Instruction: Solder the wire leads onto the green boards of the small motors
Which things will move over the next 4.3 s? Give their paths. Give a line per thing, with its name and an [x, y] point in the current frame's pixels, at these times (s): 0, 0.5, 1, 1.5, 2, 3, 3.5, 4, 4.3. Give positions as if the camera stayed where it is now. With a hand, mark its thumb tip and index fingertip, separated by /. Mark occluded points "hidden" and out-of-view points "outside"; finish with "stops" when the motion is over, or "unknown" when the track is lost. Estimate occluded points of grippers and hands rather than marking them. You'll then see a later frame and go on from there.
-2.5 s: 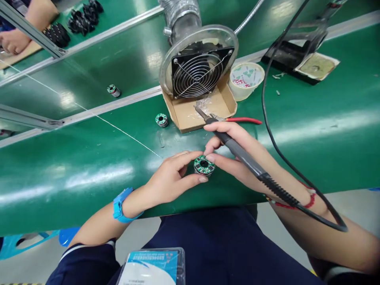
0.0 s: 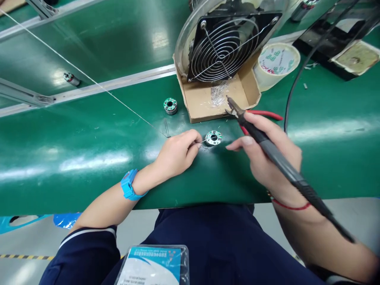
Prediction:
soldering iron: [270, 150] [279, 154] [278, 151] [314, 111] [278, 117] [285, 114] [283, 134] [281, 164] [277, 163]
solder wire: [128, 108] [135, 112] [139, 108] stops
left hand: [197, 144]/[199, 147] [195, 145]/[198, 147] [204, 143]/[212, 131] [207, 145]/[212, 126] [211, 150]/[217, 134] [215, 149]/[211, 133] [210, 147]/[212, 132] [214, 149]/[211, 135] [214, 150]/[211, 135]
right hand: [239, 140]/[243, 117] [261, 149]/[254, 142] [262, 146]/[256, 138] [273, 116]/[287, 87] [248, 142]/[259, 119] [243, 136]/[265, 114] unknown

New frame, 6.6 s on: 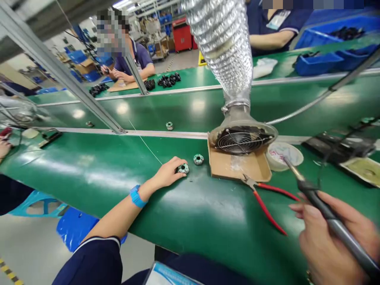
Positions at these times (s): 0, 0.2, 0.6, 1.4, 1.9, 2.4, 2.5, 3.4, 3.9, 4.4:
soldering iron: [327, 214] [287, 216] [272, 217] [267, 221] [262, 218] [236, 207] [248, 214] [275, 242] [273, 237] [300, 196]
solder wire: [148, 148] [148, 148] [148, 148] [148, 148] [148, 148] [169, 156] [174, 153] [180, 153] [178, 160] [178, 161]
small motor with green board: [183, 169] [212, 191] [236, 218] [235, 221] [232, 218] [223, 199] stops
left hand: [184, 174]/[188, 167] [215, 203]/[217, 187] [245, 241]/[244, 219] [246, 243]/[243, 224] [240, 238]/[239, 216] [207, 191]/[211, 186] [206, 190]/[210, 191] [211, 197]/[218, 198] [217, 203]/[224, 195] [219, 207]/[225, 191]
right hand: [300, 200]/[308, 190] [263, 204]/[264, 185] [244, 210]/[242, 185] [239, 211]/[235, 190] [237, 213]/[239, 191] [226, 205]/[221, 185] [235, 206]/[231, 186] [258, 232]/[256, 223] [256, 226]/[257, 220] [281, 199]/[292, 178]

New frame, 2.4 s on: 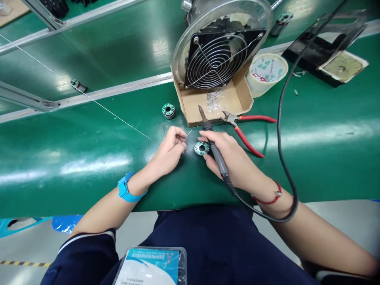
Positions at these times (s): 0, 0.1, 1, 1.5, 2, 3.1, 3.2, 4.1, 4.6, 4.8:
soldering iron: [216, 152] [230, 155] [259, 173] [258, 169] [284, 114] [257, 143] [256, 146] [283, 114] [280, 126] [291, 132]
red-handled side cutters: [240, 124] [240, 124] [240, 124] [240, 124] [240, 124] [232, 157] [232, 157] [241, 123] stops
solder wire: [125, 121] [130, 114] [136, 112] [136, 123] [137, 124] [125, 117] stops
small motor with green board: [202, 148] [201, 149] [201, 149] [200, 148] [200, 148] [201, 152] [200, 151] [118, 66] [105, 65] [105, 65]
small motor with green board: [280, 24] [280, 24] [280, 24] [280, 24] [280, 24] [280, 24] [280, 24] [280, 24] [151, 37] [125, 15]
left hand: [184, 146]/[186, 139] [182, 146]/[186, 145] [188, 151]/[196, 150] [196, 155]/[202, 144] [198, 157]/[203, 139] [207, 161]/[202, 147] [207, 160]/[202, 146] [143, 72]/[136, 63] [174, 62]/[170, 53] [163, 74]/[159, 59]
right hand: [206, 153]/[197, 134] [215, 152]/[208, 131] [241, 169]/[239, 161] [239, 164]/[240, 157] [263, 125]/[276, 96] [239, 165]/[239, 149] [238, 164]/[240, 151] [277, 116]/[282, 85] [258, 121]/[269, 111] [263, 123]/[274, 115]

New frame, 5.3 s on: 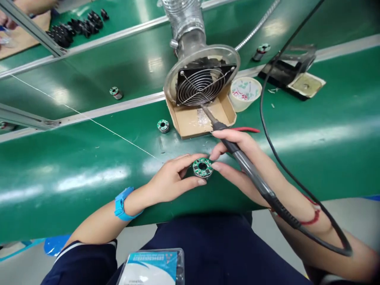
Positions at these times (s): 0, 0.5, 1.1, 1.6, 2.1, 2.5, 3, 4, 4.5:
soldering iron: [240, 157] [239, 165] [220, 161] [225, 168] [248, 187] [248, 189] [248, 184] hidden [257, 132]
red-handled side cutters: [237, 130] [237, 130] [237, 130] [237, 130] [237, 130] [237, 130] [237, 130] [237, 130] [233, 141]
solder wire: [122, 138] [122, 138] [122, 138] [133, 136] [144, 128] [144, 130] [138, 137] stops
small motor with green board: [202, 168] [203, 177] [200, 165] [196, 158] [196, 158] [196, 157] [197, 157] [196, 157] [198, 163]
left hand: [209, 182]/[210, 158] [213, 194]/[209, 171] [202, 173]/[202, 160] [179, 159]/[188, 153] [184, 159]/[192, 150] [187, 159]/[194, 153] [193, 163]/[199, 150] [195, 164]/[199, 147] [200, 171]/[204, 155]
right hand: [215, 163]/[213, 134] [207, 164]/[203, 141] [197, 171]/[203, 143] [211, 165]/[204, 145] [225, 183]/[226, 171] [224, 185]/[226, 173] [225, 181]/[227, 171] unknown

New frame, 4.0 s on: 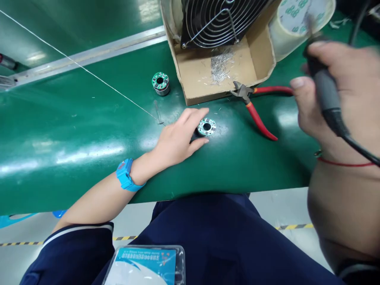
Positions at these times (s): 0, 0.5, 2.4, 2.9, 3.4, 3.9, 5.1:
soldering iron: hidden [296, 93] [312, 88] [313, 77] [355, 100] [299, 138] [220, 128]
red-handled side cutters: [252, 97] [254, 108] [252, 95] stops
small motor with green board: [206, 127] [211, 134] [83, 13] [53, 11] stops
small motor with green board: hidden hidden hidden hidden [153, 117] [217, 154] [210, 124]
left hand: [201, 137]/[209, 115] [209, 147]/[218, 124] [104, 32]/[93, 22] [120, 30]/[113, 18] [161, 131]/[159, 115] [235, 178]/[232, 148] [186, 138]/[189, 105]

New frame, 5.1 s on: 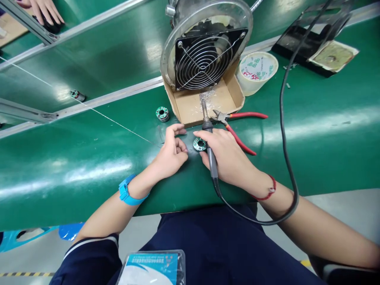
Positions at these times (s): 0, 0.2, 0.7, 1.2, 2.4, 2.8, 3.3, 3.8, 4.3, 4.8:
soldering iron: [210, 146] [205, 157] [263, 161] [259, 165] hidden [254, 149] [245, 147] [254, 135] [259, 126] [249, 143]
red-handled side cutters: [232, 121] [232, 121] [232, 121] [232, 121] [232, 121] [232, 121] [232, 121] [232, 121] [242, 134] [228, 152]
solder wire: [122, 126] [124, 128] [122, 120] [128, 121] [132, 122] [141, 118] [141, 123] [136, 126] stops
left hand: [185, 155]/[185, 129] [187, 162]/[191, 130] [185, 149]/[188, 151] [186, 147]/[190, 150] [196, 151]/[202, 137] [188, 149]/[192, 154] [190, 148]/[193, 152] [199, 152]/[204, 132] [204, 156]/[203, 141] [205, 159]/[201, 145]
right hand: [202, 152]/[192, 135] [193, 155]/[187, 148] [236, 156]/[235, 138] [233, 160]/[233, 151] unknown

